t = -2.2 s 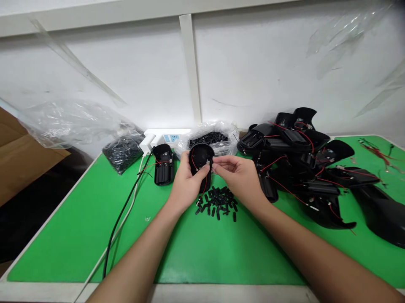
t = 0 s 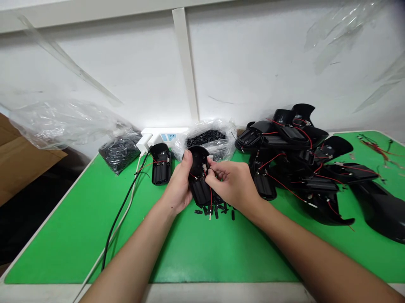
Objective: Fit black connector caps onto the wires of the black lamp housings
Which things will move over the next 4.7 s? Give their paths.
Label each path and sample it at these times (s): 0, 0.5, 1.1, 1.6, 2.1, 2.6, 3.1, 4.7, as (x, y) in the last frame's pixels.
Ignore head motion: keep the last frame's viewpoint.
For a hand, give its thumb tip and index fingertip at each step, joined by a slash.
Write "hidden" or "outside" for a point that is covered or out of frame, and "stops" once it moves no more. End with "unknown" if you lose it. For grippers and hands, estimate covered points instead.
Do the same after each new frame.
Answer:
black lamp housing with wires: (199, 176) (196, 179) (201, 183) (200, 185) (193, 178) (192, 170) (194, 169) (117, 176)
left hand: (189, 149)/(212, 159) (196, 148)/(211, 165) (210, 162)/(213, 171) (212, 164)/(213, 174) (197, 153)/(208, 164) (203, 161)/(195, 156) (202, 160)/(193, 157) (131, 171)/(115, 165)
right hand: (211, 173)/(218, 185) (207, 178)/(219, 188) (208, 182)/(220, 190) (210, 185)/(222, 193) (204, 177)/(211, 186) (202, 173)/(196, 165) (201, 173)/(196, 163) (204, 174)/(201, 177)

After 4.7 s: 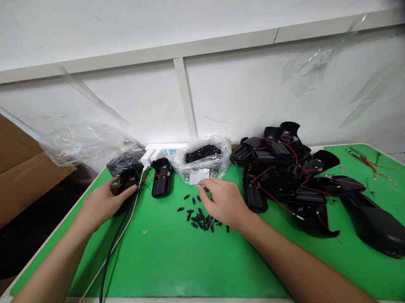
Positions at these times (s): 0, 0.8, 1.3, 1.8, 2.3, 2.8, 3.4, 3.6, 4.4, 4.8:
black lamp housing with wires: (278, 147) (281, 144) (259, 117) (219, 155) (190, 173) (167, 171) (176, 172) (179, 171) (194, 176) (195, 176)
small black connector cap: hidden hidden hidden hidden hidden hidden (203, 182) (211, 168) (206, 172) (206, 174)
left hand: (136, 185)/(122, 180) (297, 153)/(283, 145) (259, 111)/(262, 113) (208, 185)/(217, 168) (194, 164)/(194, 165) (168, 165)/(174, 160) (182, 169)/(181, 165) (184, 169)/(181, 165) (201, 174)/(194, 171) (201, 174)/(194, 171)
right hand: (201, 188)/(199, 190) (204, 189)/(200, 184) (206, 189)/(206, 192) (227, 158)/(218, 153) (201, 179)/(199, 163) (202, 197)/(199, 194) (206, 186)/(204, 186) (210, 173)/(209, 170) (205, 177)/(208, 171) (204, 178)/(206, 173)

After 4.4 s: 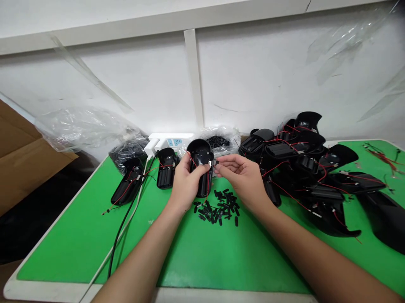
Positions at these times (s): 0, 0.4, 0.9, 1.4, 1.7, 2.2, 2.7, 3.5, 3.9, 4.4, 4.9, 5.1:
black lamp housing with wires: (201, 166) (202, 166) (204, 167) (204, 167) (204, 168) (206, 169) (205, 176) (204, 178) (206, 180) stops
left hand: (210, 164)/(202, 161) (210, 165)/(202, 161) (211, 166)/(206, 156) (211, 166)/(205, 154) (214, 165)/(205, 156) (217, 167)/(206, 158) (216, 173)/(205, 159) (203, 155)/(215, 163) (212, 156)/(214, 163) (214, 160)/(216, 167) (216, 159)/(216, 164) (215, 158)/(216, 163)
right hand: (215, 167)/(217, 162) (213, 168)/(215, 164) (215, 170)/(216, 165) (215, 172)/(216, 160) (217, 171)/(216, 160) (218, 173)/(219, 161) (213, 174)/(217, 160) (216, 175)/(228, 189) (217, 177)/(230, 192) (217, 182)/(228, 195) (220, 179)/(230, 193) (220, 178)/(232, 192)

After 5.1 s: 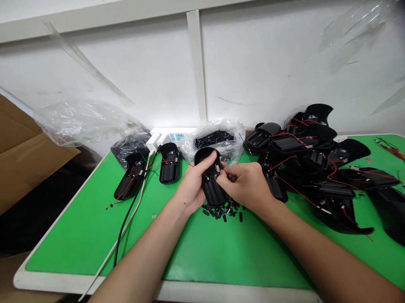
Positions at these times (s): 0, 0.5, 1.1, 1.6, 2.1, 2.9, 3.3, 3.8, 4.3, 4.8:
left hand: (219, 152)/(220, 158) (219, 153)/(220, 158) (219, 153)/(220, 158) (220, 155)/(220, 159) (224, 158)/(221, 163) (219, 156)/(220, 163) (221, 157)/(220, 163) (216, 150)/(214, 158) (216, 160)/(199, 149) (216, 166)/(197, 148)
right hand: (224, 173)/(236, 187) (224, 172)/(236, 186) (222, 172)/(232, 184) (222, 174)/(234, 185) (225, 175)/(236, 190) (221, 177)/(234, 187) (223, 181)/(230, 191) (220, 172)/(234, 183) (219, 167)/(228, 180) (219, 173)/(227, 184)

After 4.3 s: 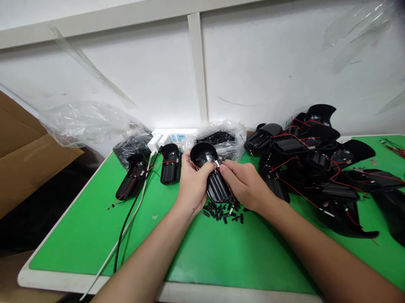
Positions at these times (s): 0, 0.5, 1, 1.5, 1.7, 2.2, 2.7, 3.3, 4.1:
black lamp housing with wires: (211, 173) (209, 175) (208, 173) (208, 176) (207, 177) stops
left hand: (217, 161)/(200, 150) (217, 167)/(198, 148) (218, 164)/(202, 151) (218, 167)/(205, 152) (212, 161)/(205, 156) (216, 158)/(211, 157) (214, 158)/(211, 158) (218, 153)/(218, 159) (215, 153)/(213, 161)
right hand: (220, 168)/(229, 181) (220, 174)/(228, 185) (225, 165)/(232, 181) (224, 173)/(212, 151) (224, 174)/(211, 151) (222, 178)/(209, 155) (222, 173)/(212, 153) (213, 188)/(211, 152) (213, 181)/(214, 151)

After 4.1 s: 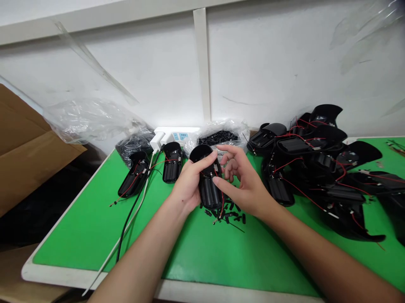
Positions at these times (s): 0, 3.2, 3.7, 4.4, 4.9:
black lamp housing with wires: (208, 176) (113, 187) stops
black lamp housing with wires: (299, 145) (326, 139) (332, 117) (179, 123) (176, 135)
left hand: (219, 152)/(216, 160) (306, 157)/(307, 127) (325, 136)/(310, 119) (178, 134)/(179, 142) (178, 140)/(183, 144)

